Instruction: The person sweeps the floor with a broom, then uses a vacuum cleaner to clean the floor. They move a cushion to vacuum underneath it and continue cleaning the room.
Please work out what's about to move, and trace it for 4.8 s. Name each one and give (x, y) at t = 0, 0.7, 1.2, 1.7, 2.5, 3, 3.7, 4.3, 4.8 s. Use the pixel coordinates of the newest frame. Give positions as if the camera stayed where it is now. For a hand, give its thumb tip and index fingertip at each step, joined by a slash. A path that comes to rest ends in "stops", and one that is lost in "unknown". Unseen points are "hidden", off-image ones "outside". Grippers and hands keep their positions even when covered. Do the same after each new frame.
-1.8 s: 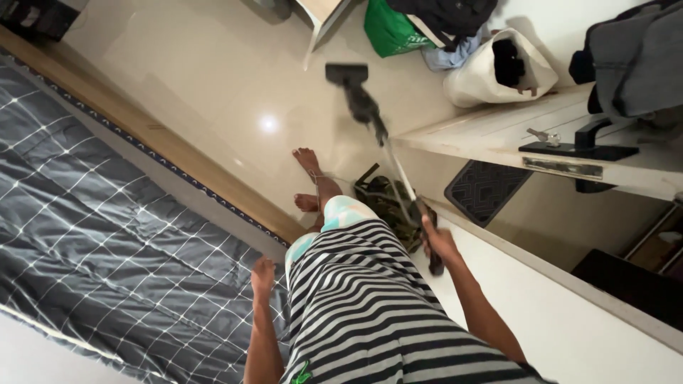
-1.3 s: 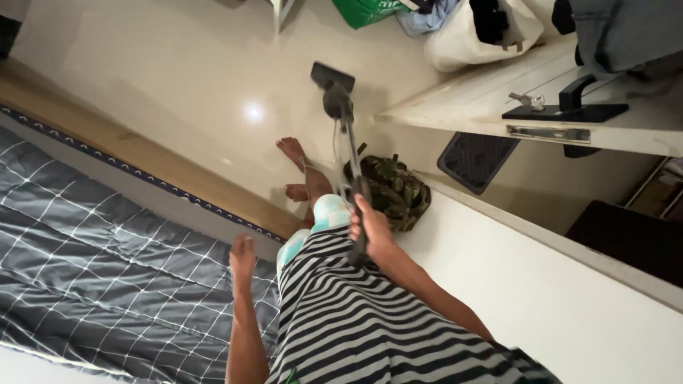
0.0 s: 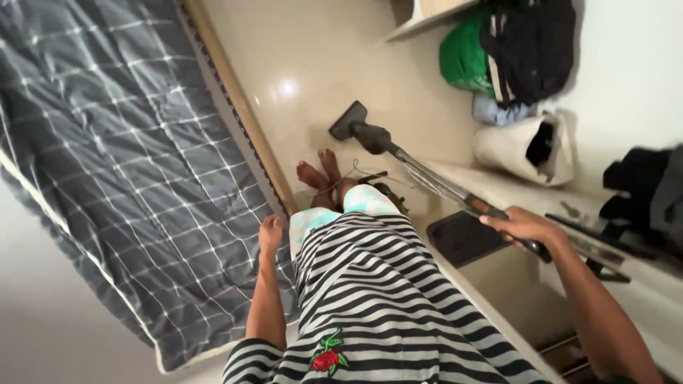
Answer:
black stick vacuum cleaner: (416, 169) (337, 72) (378, 38) (333, 109) (326, 219) (312, 210) (307, 236) (317, 129) (298, 120)
left hand: (276, 214)/(277, 211) (334, 217)/(332, 216) (427, 175)/(430, 175) (423, 196)/(417, 195) (427, 191)/(424, 188) (401, 219)/(397, 215) (404, 157)/(401, 154) (410, 171)/(407, 169) (440, 161)/(438, 157)
right hand: (484, 222)/(502, 234) (436, 63)/(461, 63) outside (364, 12)/outside (312, 162)/(300, 142) (286, 150)/(273, 124) (272, 186)/(256, 161) (311, 37)/(304, 9) (257, 37)/outside

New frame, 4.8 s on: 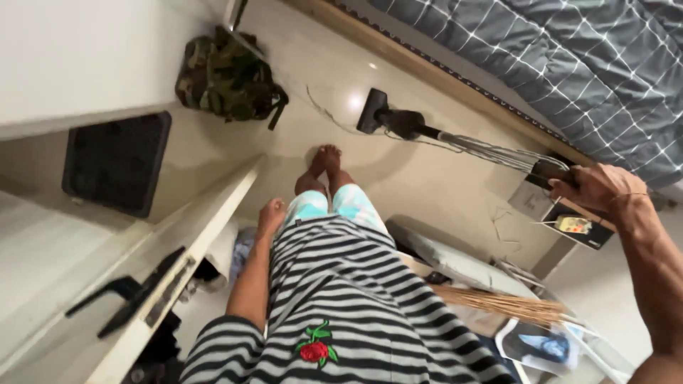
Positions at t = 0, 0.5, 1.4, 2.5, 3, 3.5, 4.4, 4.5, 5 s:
black stick vacuum cleaner: (454, 140) (375, 115) (465, 111) (400, 170) (384, 153) (324, 193) (247, 243) (252, 239) (288, 203)
white wooden door: (160, 267) (160, 267) (160, 267) (160, 267) (170, 259) (180, 251) (152, 241) stops
left hand: (282, 199)/(283, 198) (320, 215)/(320, 213) (395, 247)/(390, 240) (394, 279)/(386, 271) unknown
right hand: (549, 181)/(572, 187) (478, 140)/(501, 136) (595, 78)/(611, 62) (483, 146)/(507, 132) (486, 121)/(494, 97) (407, 169)/(424, 153) (298, 222)/(311, 211) (311, 215)/(321, 193) (334, 149)/(333, 126)

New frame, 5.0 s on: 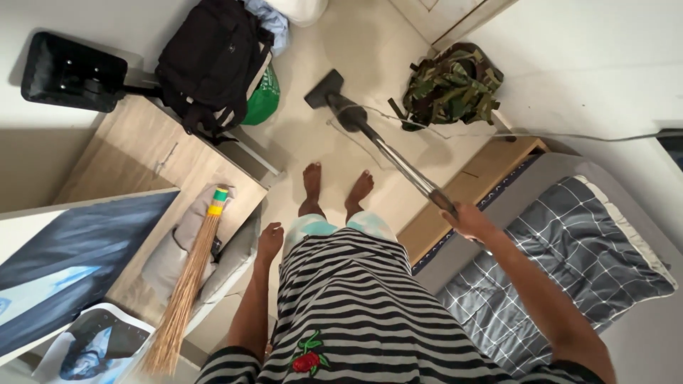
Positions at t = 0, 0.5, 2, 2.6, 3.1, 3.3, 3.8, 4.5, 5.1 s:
black stick vacuum cleaner: (384, 149) (340, 123) (406, 176) (338, 142) (390, 172) (377, 166) (345, 97) (400, 145) (378, 57)
left hand: (282, 224)/(280, 219) (295, 237)/(293, 232) (285, 225)/(287, 219) (295, 234)/(293, 230) (297, 229)/(296, 224) (298, 227)/(297, 222) (292, 246)/(291, 242) (300, 215)/(299, 212) (264, 162)/(263, 167)
right hand: (440, 216)/(451, 216) (373, 190)/(383, 192) (485, 236)/(498, 242) (402, 199)/(417, 195) (443, 257)/(458, 270) (421, 253)/(436, 268) (365, 153)/(373, 169) (422, 219)/(425, 237) (387, 136)/(386, 156)

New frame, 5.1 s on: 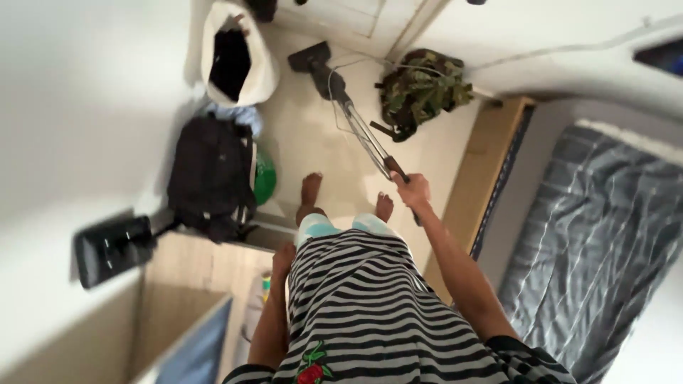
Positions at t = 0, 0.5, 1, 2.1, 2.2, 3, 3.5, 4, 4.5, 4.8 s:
black stick vacuum cleaner: (352, 113) (379, 139) (379, 200) (427, 219) (438, 224) (430, 263) (506, 203) (536, 209) (493, 281) (439, 314)
left hand: (295, 240)/(295, 242) (253, 187)/(254, 187) (283, 202)/(284, 199) (309, 181)/(306, 178) (310, 179)/(307, 175) (368, 166)/(359, 171) (409, 119)/(403, 115) (388, 209)/(374, 204) (424, 192)/(417, 187) (454, 179)/(450, 172)
right hand: (392, 174)/(399, 191) (385, 219)/(381, 235) (390, 288)/(389, 301) (390, 294)/(380, 308) (408, 298)/(398, 314) (396, 346)/(380, 361) (491, 285)/(482, 297) (535, 286)/(528, 296) (478, 370)/outside outside

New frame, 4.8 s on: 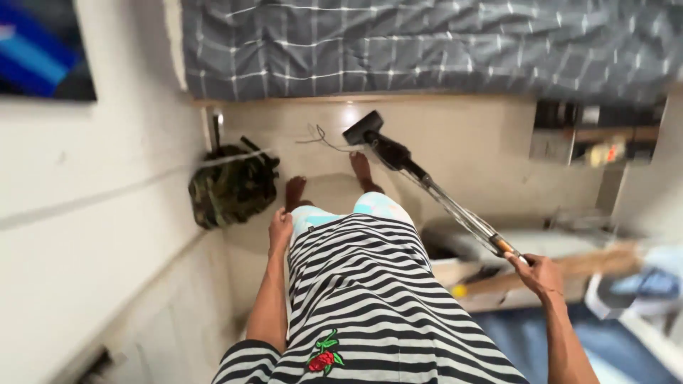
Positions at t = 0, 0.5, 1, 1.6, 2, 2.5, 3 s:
black stick vacuum cleaner: (430, 186) (393, 238) (431, 212) (447, 186) (405, 213) (453, 185) (532, 176)
grey power cord: (192, 171) (222, 160) (217, 191) (209, 157) (209, 135) (236, 139) (272, 140)
left hand: (287, 213)/(283, 207) (255, 151)/(259, 146) (236, 188)/(238, 186) (214, 153)/(218, 151) (209, 128)/(211, 130) (229, 137)/(232, 135) (209, 157)/(206, 159)
right hand: (507, 255)/(522, 274) (380, 320)/(372, 328) (413, 254)/(395, 256) (420, 217)/(403, 224) (389, 281)/(374, 291) (421, 217)/(404, 215) (508, 191)/(492, 186)

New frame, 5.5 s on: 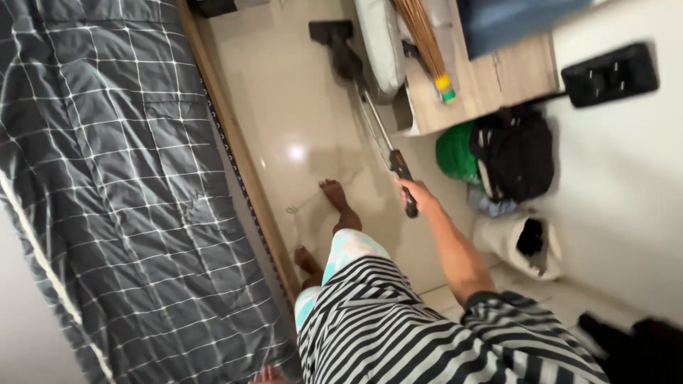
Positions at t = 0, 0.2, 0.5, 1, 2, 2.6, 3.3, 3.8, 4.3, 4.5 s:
black stick vacuum cleaner: (368, 105) (373, 165) (368, 239) (386, 224) (434, 251) (438, 251) (470, 239) (454, 287) (479, 275) (462, 297)
grey power cord: hidden (316, 250) (277, 304) (313, 264) (323, 277) (330, 267) (365, 261) (370, 266) (349, 259) (358, 263)
right hand: (394, 177)/(401, 189) (400, 242)/(407, 252) (385, 304)/(388, 317) (397, 294)/(398, 309) (421, 309)/(411, 322) (430, 334)/(429, 340) (471, 324)/(469, 343) (438, 382)/outside (465, 349)/(458, 369) (457, 378)/outside

